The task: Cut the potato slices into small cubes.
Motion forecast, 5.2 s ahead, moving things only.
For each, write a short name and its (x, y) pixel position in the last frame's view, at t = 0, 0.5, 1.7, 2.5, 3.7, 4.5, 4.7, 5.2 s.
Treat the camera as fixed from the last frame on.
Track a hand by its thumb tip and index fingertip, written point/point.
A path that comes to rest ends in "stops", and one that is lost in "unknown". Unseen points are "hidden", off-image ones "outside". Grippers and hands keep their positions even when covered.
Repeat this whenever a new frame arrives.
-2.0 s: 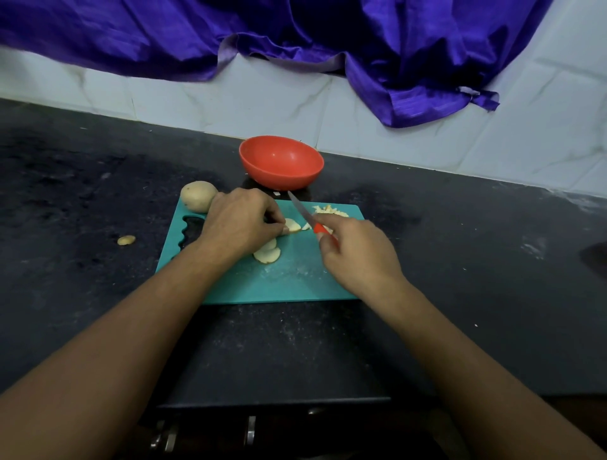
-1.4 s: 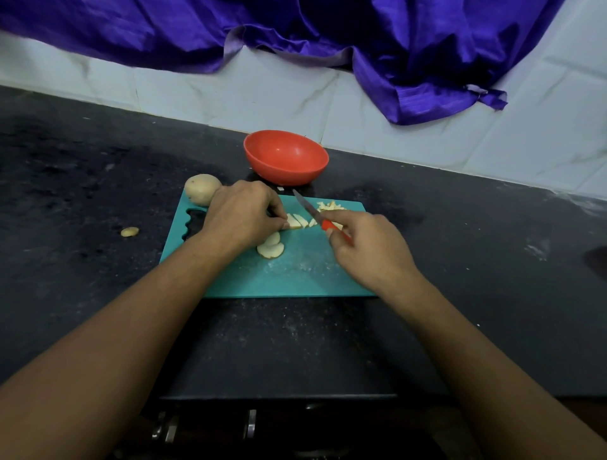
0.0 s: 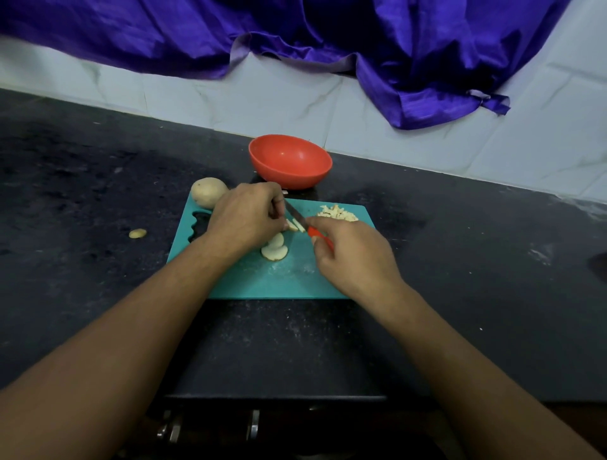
small knife with orange handle: (310, 229) (311, 239) (344, 240) (338, 226) (338, 225) (320, 232) stops
stack of potato slices: (294, 225) (297, 225) (303, 224) stops
left hand: (289, 224)/(281, 216) (284, 222)/(282, 217) (287, 222)/(292, 213) (293, 226)/(302, 214) (310, 224)/(307, 214) (310, 223)/(307, 217) (308, 224)/(307, 216) (307, 224)/(303, 221)
right hand: (318, 233)/(303, 210) (317, 243)/(305, 221) (350, 242)/(343, 224) (347, 230)/(334, 209) (344, 227)/(338, 211) (332, 240)/(317, 214) (332, 244)/(316, 219) (327, 238)/(316, 216)

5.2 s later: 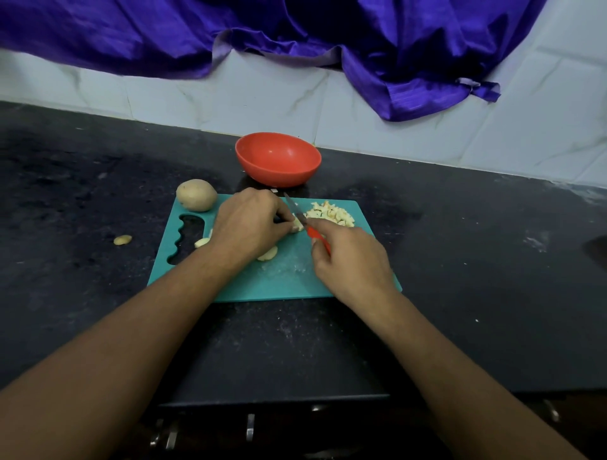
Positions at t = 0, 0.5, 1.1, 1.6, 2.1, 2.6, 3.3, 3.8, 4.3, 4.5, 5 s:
small knife with orange handle: (309, 229) (314, 237) (303, 232) (321, 233) (296, 233) (327, 226) (325, 227) (325, 229) (325, 228) (325, 227) (329, 225)
pair of round potato slices: (268, 253) (268, 253) (268, 253) (268, 253) (268, 253) (268, 253) (271, 235) (272, 233) (292, 227) (295, 230) (302, 234)
left hand: (297, 222)/(293, 219) (300, 223)/(294, 217) (291, 224)/(287, 224) (289, 220)/(288, 218) (259, 192)/(271, 189) (262, 212)/(271, 211) (280, 249)/(277, 230) (281, 242)/(270, 228) (294, 222)/(301, 208) (294, 220)/(296, 219) (297, 226)/(316, 226)
right hand: (317, 235)/(305, 214) (321, 241)/(308, 223) (311, 237)/(298, 216) (330, 238)/(320, 223) (312, 249)/(295, 224) (336, 238)/(327, 213) (335, 238)/(329, 215) (335, 238)/(329, 216) (334, 237)/(328, 215) (335, 237)/(328, 215) (339, 235)/(333, 213)

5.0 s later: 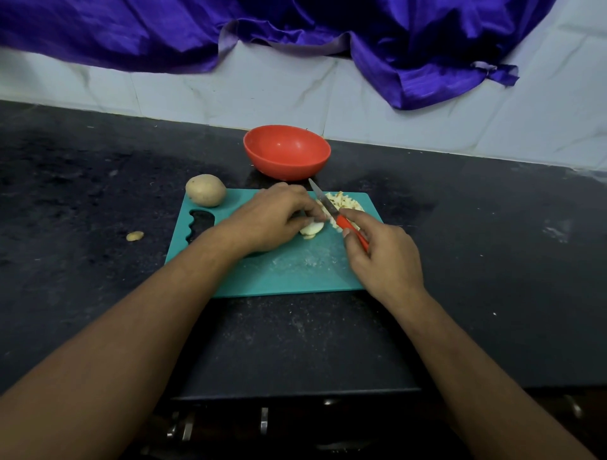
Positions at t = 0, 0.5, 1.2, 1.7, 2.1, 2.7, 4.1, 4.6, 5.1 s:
small knife with orange handle: (340, 218) (340, 218) (340, 218) (339, 220) (326, 223) (307, 228) (312, 230) (299, 234) (304, 240)
pair of round potato slices: (312, 228) (301, 226) (302, 227) (296, 219) (298, 223) (295, 224) (292, 225) (288, 226) (294, 224)
left hand: (307, 220)/(325, 219) (302, 223)/(295, 216) (307, 232)/(309, 222) (308, 219)/(290, 212) (298, 222)/(293, 219) (295, 226)/(288, 226) (283, 225)/(286, 224) stops
right hand: (349, 228)/(343, 206) (349, 227)/(345, 205) (348, 227)/(344, 204) (349, 227)/(344, 205) (335, 231)/(327, 206) (318, 238)/(304, 213) (321, 237)/(309, 215) (304, 241)/(293, 213) (311, 245)/(296, 221)

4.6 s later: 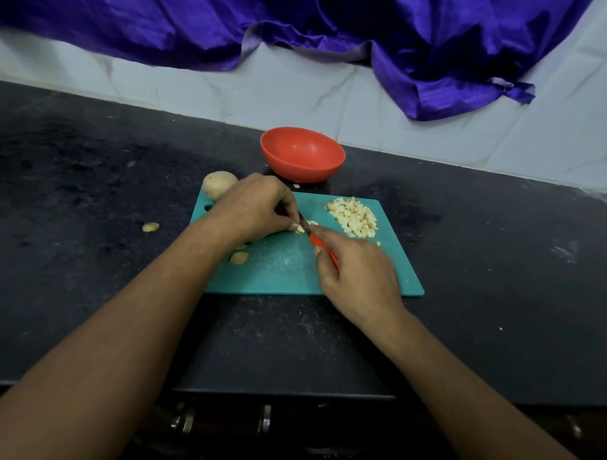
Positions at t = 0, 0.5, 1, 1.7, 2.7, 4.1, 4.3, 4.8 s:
small knife with orange handle: (312, 236) (316, 242) (336, 238) (326, 228) (340, 218) (332, 237) (339, 230) (332, 236)
pair of round potato slices: (301, 228) (308, 226) (307, 226) (309, 227) (315, 226) stops
left hand: (297, 226)/(297, 223) (296, 226)/(296, 223) (296, 226)/(303, 213) (301, 235)/(302, 226) (323, 228)/(308, 218) (321, 224)/(310, 220) stops
right hand: (317, 244)/(308, 215) (323, 248)/(310, 223) (346, 246)/(335, 223) (339, 235)/(322, 214) (350, 230)/(343, 203) (341, 243)/(328, 221) (346, 240)/(337, 215) (342, 242)/(327, 219)

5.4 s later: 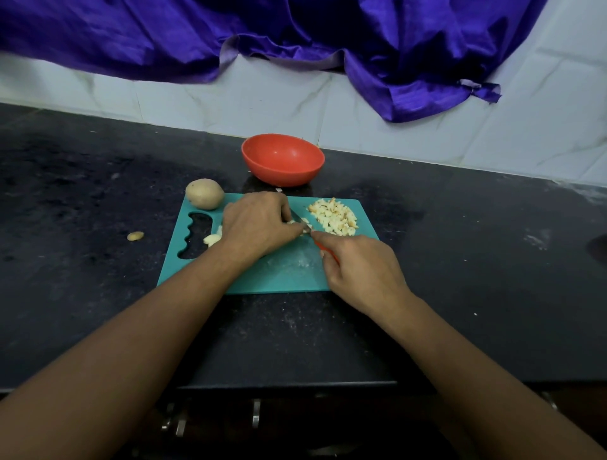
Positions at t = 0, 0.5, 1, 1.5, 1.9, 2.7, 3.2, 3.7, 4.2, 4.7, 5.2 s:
small knife with orange handle: (314, 238) (326, 234) (306, 236) (307, 240) (317, 237) (315, 229) (315, 230) (315, 229) (314, 233) (301, 233) (308, 236)
small potato slice: hidden hidden hidden hidden hidden hidden (255, 228) (283, 227) (285, 228) (280, 225) (280, 224)
left hand: (303, 220)/(287, 220) (292, 222)/(285, 212) (289, 220)/(281, 224) (292, 225)/(283, 224) (279, 201)/(279, 207) (261, 229)/(263, 220) (258, 227)/(259, 219) (287, 223)/(287, 216) (287, 229)/(279, 221) (276, 216)/(276, 217) (275, 219)/(269, 219)
right hand: (324, 247)/(309, 223) (332, 241)/(325, 221) (314, 244)/(302, 221) (316, 246)/(302, 223) (324, 242)/(316, 221) (326, 239)/(319, 215) (325, 239)/(318, 216) (324, 240)/(317, 216) (322, 241)/(314, 217) (310, 238)/(299, 216) (315, 240)/(305, 219)

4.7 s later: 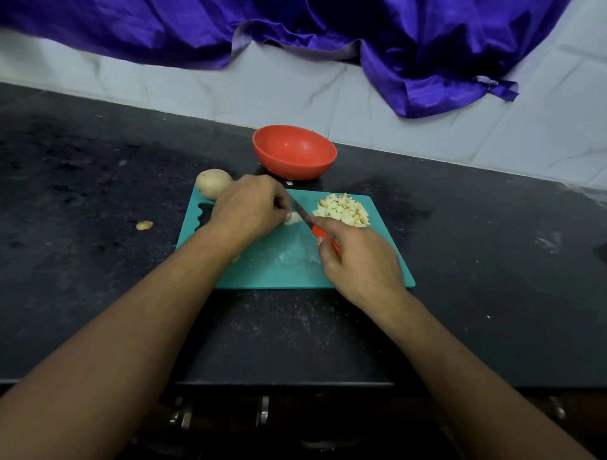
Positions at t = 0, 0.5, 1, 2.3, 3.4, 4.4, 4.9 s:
small knife with orange handle: (315, 229) (322, 231) (311, 235) (322, 229) (327, 222) (315, 237) (319, 229)
left hand: (288, 210)/(289, 211) (287, 213)/(282, 213) (282, 212)/(281, 215) (285, 217)/(282, 216) (306, 219)/(296, 203) (295, 215)/(292, 212) (280, 184)/(285, 184)
right hand: (324, 234)/(313, 211) (329, 236)/(318, 214) (319, 241)/(306, 219) (331, 236)/(317, 213) (332, 228)/(325, 206) (322, 245)/(309, 221) (326, 237)/(315, 211)

